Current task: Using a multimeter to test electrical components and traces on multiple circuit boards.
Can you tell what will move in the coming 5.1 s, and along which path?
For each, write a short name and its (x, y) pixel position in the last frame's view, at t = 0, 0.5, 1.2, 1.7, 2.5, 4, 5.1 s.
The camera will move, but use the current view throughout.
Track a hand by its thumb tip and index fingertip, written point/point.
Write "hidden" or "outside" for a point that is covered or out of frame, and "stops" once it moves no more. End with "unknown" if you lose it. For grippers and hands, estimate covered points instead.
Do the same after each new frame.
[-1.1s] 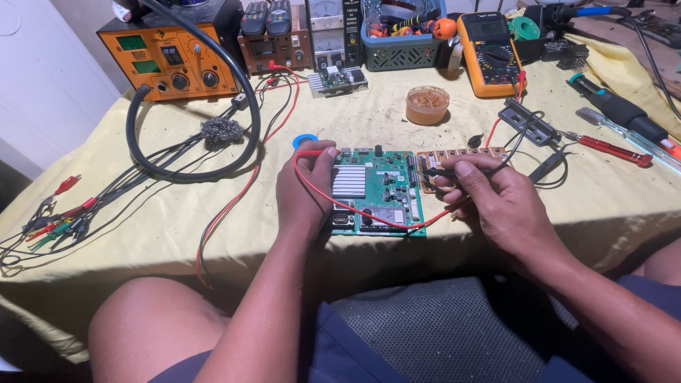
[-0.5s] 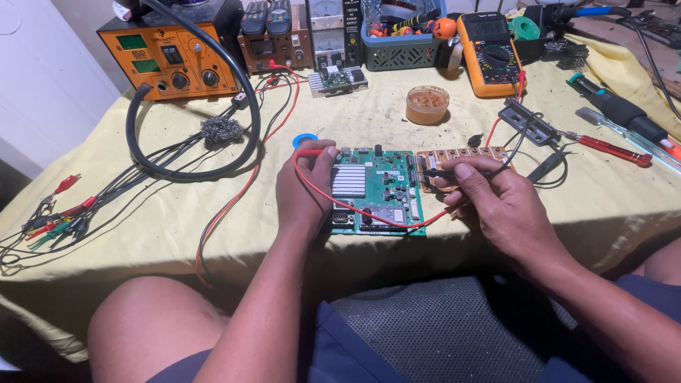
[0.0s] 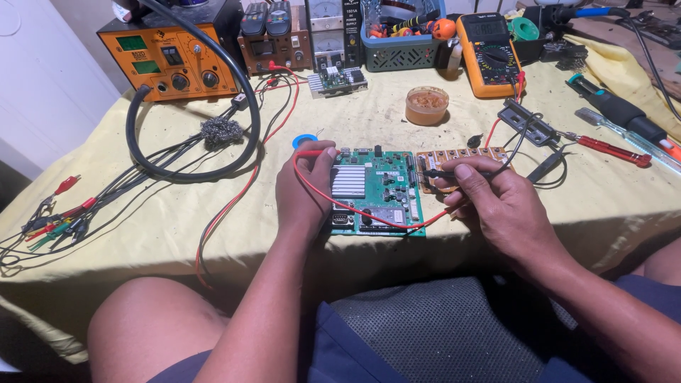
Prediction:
black multimeter probe: (448, 174) (448, 174) (449, 173) (442, 151) (440, 155) (449, 171) (449, 172)
right hand: (459, 167)/(442, 168) (458, 166)/(442, 169) (460, 164)/(442, 167) (451, 139)/(435, 143) (451, 142)/(435, 147) (466, 150)/(447, 163) (461, 159)/(444, 165)

